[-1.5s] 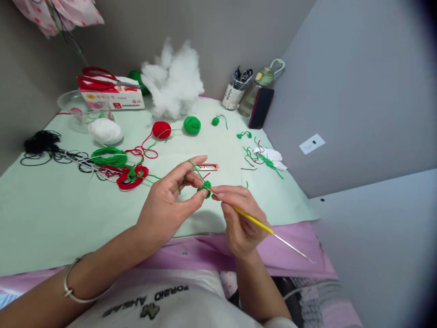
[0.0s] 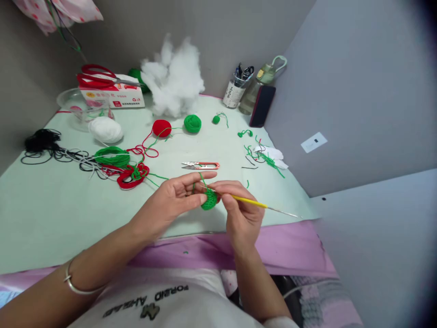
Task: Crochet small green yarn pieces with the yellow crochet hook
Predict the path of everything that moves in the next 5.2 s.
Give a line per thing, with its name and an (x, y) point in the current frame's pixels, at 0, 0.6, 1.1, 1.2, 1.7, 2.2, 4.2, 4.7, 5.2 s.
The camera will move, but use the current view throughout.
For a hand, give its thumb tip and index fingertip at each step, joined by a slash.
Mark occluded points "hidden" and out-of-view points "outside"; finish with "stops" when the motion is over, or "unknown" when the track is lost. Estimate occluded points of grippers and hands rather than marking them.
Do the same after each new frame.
yellow crochet hook: (251, 202) (253, 195) (262, 198) (267, 186) (300, 110) hidden (194, 116) stops
small green crochet piece: (208, 200) (211, 197) (212, 205) (213, 208) (177, 173) (173, 136) (274, 69) (248, 90) (221, 115)
loose coil of green yarn: (112, 158) (112, 158) (112, 158) (112, 158) (112, 158) (112, 158) (108, 67) (150, 59) (176, 104)
loose bundle of red yarn: (132, 177) (132, 177) (132, 177) (132, 177) (132, 177) (132, 177) hidden (80, 112) (80, 112)
left hand: (212, 194)/(219, 173) (216, 192)/(219, 170) (220, 200)/(202, 194) (220, 202)/(204, 196) (193, 155)/(189, 165) (183, 127)/(179, 137) unknown
right hand: (225, 192)/(217, 191) (230, 186)/(221, 186) (232, 182)/(226, 178) (237, 174)/(230, 171) (267, 110)/(252, 115) (195, 118)/(194, 125) (285, 52)/(271, 69) (245, 70)/(246, 88) (214, 93)/(218, 114)

